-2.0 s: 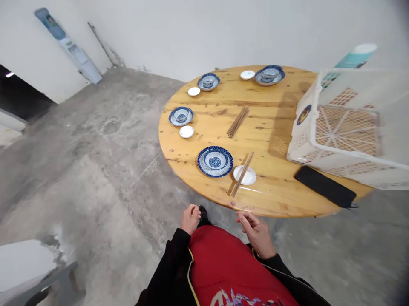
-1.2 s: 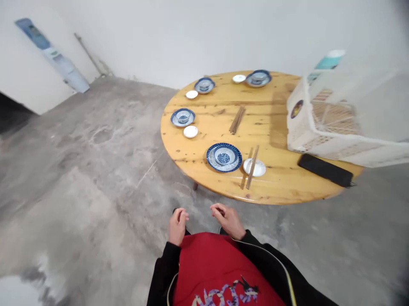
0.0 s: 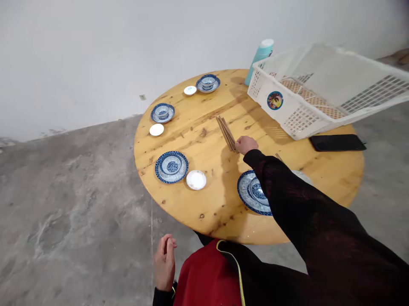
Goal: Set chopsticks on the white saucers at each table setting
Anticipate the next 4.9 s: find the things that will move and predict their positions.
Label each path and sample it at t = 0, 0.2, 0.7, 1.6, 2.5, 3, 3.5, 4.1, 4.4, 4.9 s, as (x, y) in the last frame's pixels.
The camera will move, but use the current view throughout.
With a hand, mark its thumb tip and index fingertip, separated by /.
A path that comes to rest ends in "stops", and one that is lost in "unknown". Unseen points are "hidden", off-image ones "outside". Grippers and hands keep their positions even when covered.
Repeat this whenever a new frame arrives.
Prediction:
pair of wooden chopsticks: (224, 134) (224, 134) (225, 131) (210, 129) (185, 162) (194, 171) (201, 175) (205, 174) (205, 178) (203, 180)
left hand: (170, 238)/(172, 236) (159, 218)/(162, 219) (162, 195)/(164, 199) (167, 176)/(171, 178) (188, 158)/(193, 166) (196, 178)/(193, 186) (192, 191)/(191, 199) (185, 189)/(184, 197) (195, 185)/(192, 190) (193, 189)/(191, 195)
right hand: (238, 144)/(237, 145) (236, 141)/(237, 142) (234, 139)/(235, 141) (208, 145)/(211, 148) (180, 179)/(183, 185) (192, 167)/(196, 170) (201, 166)/(206, 172) (205, 160)/(211, 164) (205, 164)/(212, 169) (203, 165)/(209, 170)

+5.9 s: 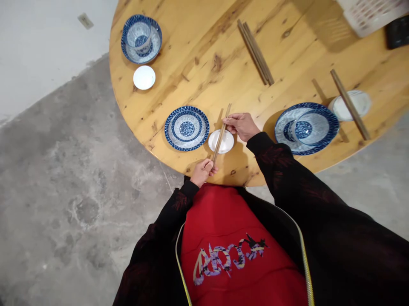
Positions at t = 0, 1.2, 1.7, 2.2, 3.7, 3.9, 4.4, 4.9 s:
pair of wooden chopsticks: (254, 54) (254, 54) (254, 54) (254, 54) (238, 65) (225, 70) (163, 94) (98, 134)
left hand: (215, 161)/(214, 167) (211, 158)/(212, 162) (218, 159)/(211, 158) (216, 157)/(211, 155) (210, 157)/(211, 154) (210, 155)/(212, 154) (165, 150)/(174, 151) (101, 160)/(120, 164)
right hand: (218, 120)/(228, 125) (243, 96)/(244, 104) (224, 132)/(218, 131) (226, 127)/(219, 125) (239, 89)/(242, 85) unknown

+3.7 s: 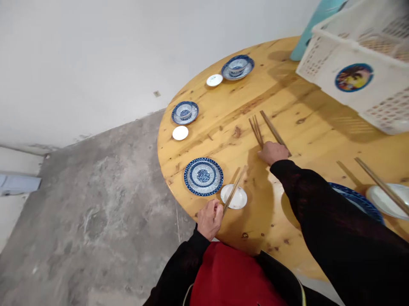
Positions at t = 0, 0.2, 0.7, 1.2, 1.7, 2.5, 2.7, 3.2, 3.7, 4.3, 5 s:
pair of wooden chopsticks: (258, 135) (243, 139) (188, 152) (139, 164) (156, 144) (177, 130) (177, 128) (182, 128) stops
left hand: (219, 207)/(221, 204) (220, 205)/(222, 205) (180, 188)/(188, 191) (134, 181)/(145, 188) (149, 156)/(152, 164) (162, 138)/(160, 144) (163, 135)/(162, 141) (166, 133)/(165, 137) (168, 132)/(165, 136) (167, 127)/(167, 130) (169, 122)/(170, 127)

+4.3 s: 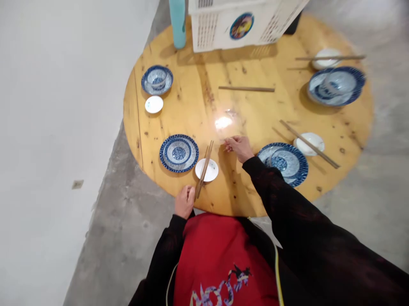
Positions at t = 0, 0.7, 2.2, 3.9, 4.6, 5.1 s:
pair of wooden chopsticks: (247, 88) (247, 88) (237, 107) (148, 123) (156, 103) (160, 105)
left hand: (193, 188)/(194, 190) (188, 182)/(192, 183) (176, 171)/(181, 170) (131, 139)/(138, 144) (135, 108)/(136, 111) (140, 107)/(140, 111)
right hand: (224, 138)/(227, 142) (234, 127)/(234, 128) (228, 106)/(228, 105) (135, 118)/(145, 122) (163, 99)/(164, 98) (168, 102)/(169, 101)

